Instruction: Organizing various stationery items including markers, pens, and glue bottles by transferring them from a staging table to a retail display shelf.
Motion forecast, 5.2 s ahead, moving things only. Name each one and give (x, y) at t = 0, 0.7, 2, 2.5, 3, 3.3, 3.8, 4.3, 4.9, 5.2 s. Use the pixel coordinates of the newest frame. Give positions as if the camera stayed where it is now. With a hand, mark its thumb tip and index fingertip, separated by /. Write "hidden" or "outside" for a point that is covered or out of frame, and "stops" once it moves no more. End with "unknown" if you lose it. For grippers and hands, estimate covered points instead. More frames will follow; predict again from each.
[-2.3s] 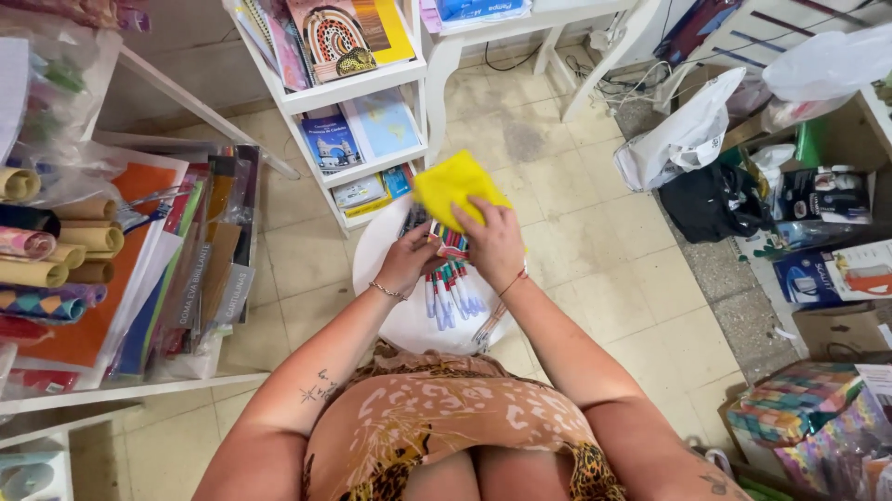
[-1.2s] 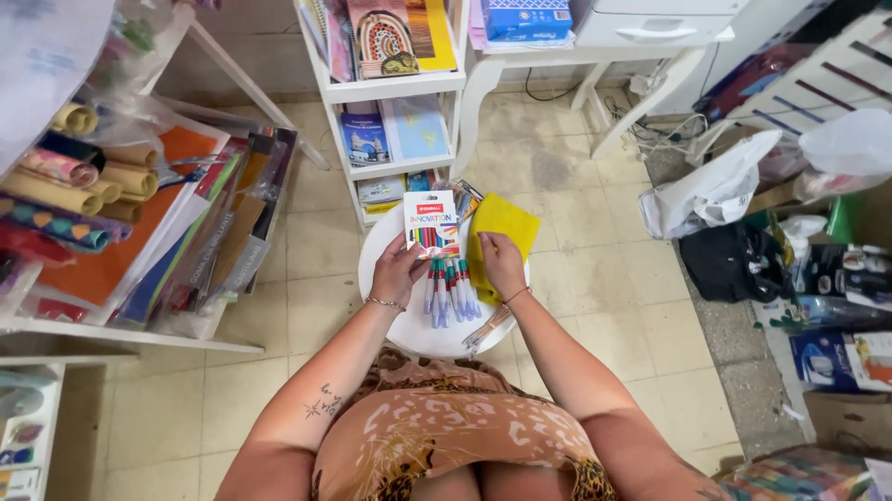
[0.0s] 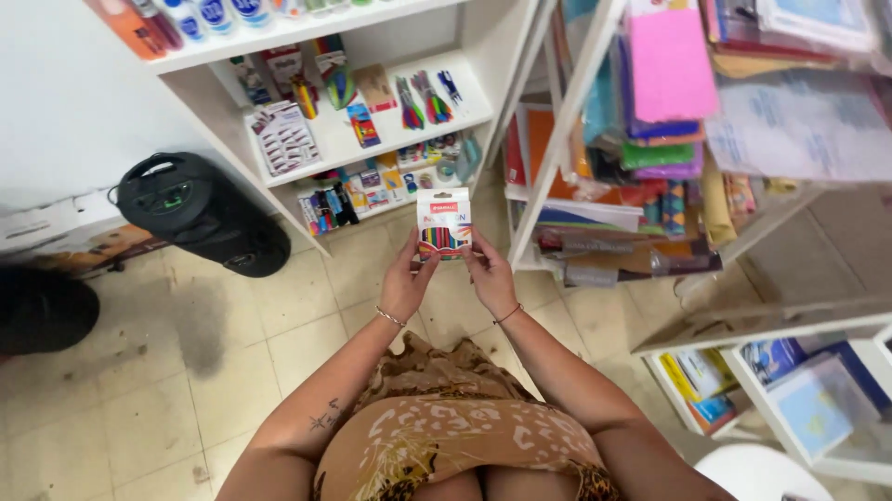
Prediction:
white box of colored pencils: (445, 224) (349, 149) (351, 139) (344, 118) (333, 144) (333, 144) (333, 144) hidden hidden hidden
left hand: (437, 257)/(413, 230) (350, 179)/(322, 152) (351, 155)/(332, 141) (351, 155)/(340, 131) (351, 213)/(347, 168) (399, 245)/(416, 205) (550, 409)/(592, 387) outside outside outside
right hand: (463, 248)/(472, 227) (361, 163)/(366, 133) (356, 145)/(356, 120) (341, 138)/(333, 117) (346, 188)/(346, 160) (399, 229)/(415, 199) (561, 407)/(596, 392) outside outside outside

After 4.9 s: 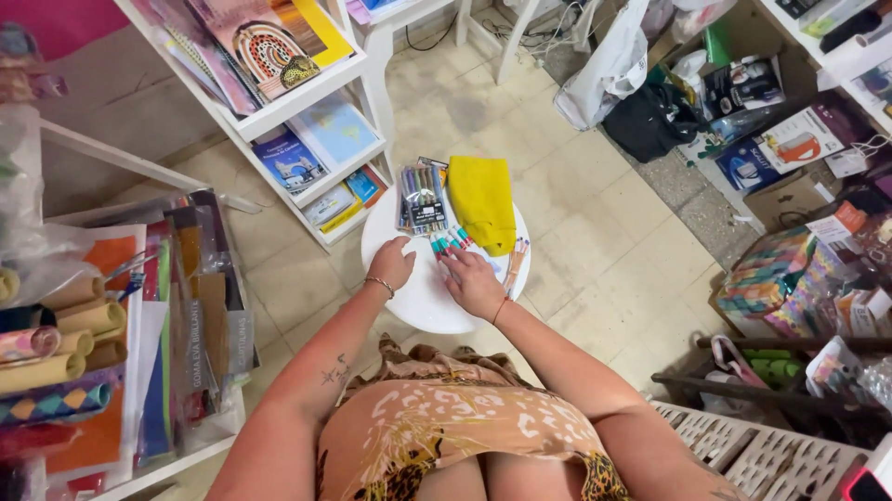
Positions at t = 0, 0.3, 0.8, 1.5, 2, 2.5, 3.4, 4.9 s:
yellow cloth: (482, 202) (482, 202) (485, 190) (444, 158) (443, 153) (456, 167) (478, 169) (446, 167)
pack of metallic markers: (422, 199) (421, 200) (420, 200) (444, 199) (416, 164) (403, 150) (408, 264) (413, 277)
pack of metallic markers: hidden hidden hidden (421, 185) (421, 185) (421, 185) (421, 185) (433, 206)
left hand: (415, 253)/(409, 239) (423, 227)/(407, 227) (416, 223)/(411, 229) (428, 213)/(416, 210) (417, 199)/(409, 196) (407, 186)/(401, 181) (402, 292)/(390, 288) (420, 215)/(406, 204)
right hand: (444, 278)/(440, 257) (452, 230)/(451, 211) (457, 201)/(471, 170) (471, 174)/(447, 159) (460, 176)/(434, 169) (474, 162)/(458, 145) (486, 158)/(478, 133) (465, 195)/(438, 187)

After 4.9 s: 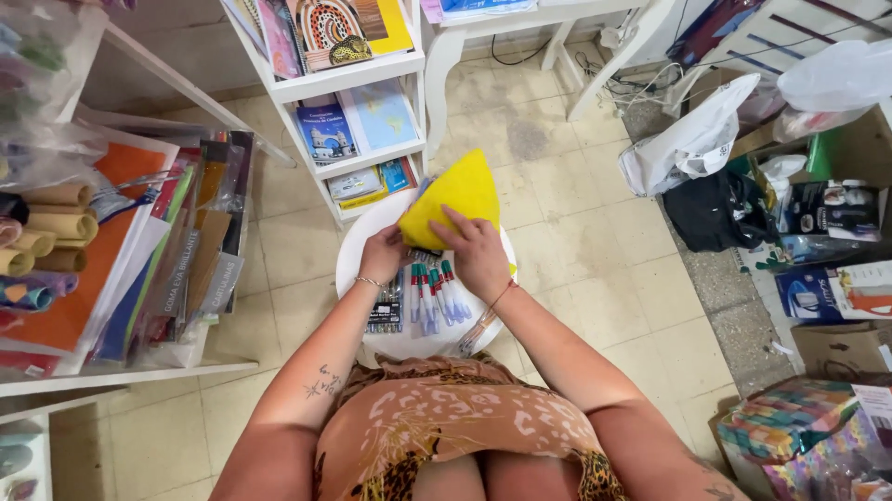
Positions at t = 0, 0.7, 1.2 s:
yellow cloth: (454, 203) (429, 207) (487, 201)
pack of metallic markers: (424, 239) (395, 199) (379, 243)
left hand: (412, 241)/(405, 224) (390, 215)/(381, 206) (364, 254)/(353, 246)
right hand: (459, 241)/(432, 223) (435, 252)/(405, 243) (503, 227)/(493, 194)

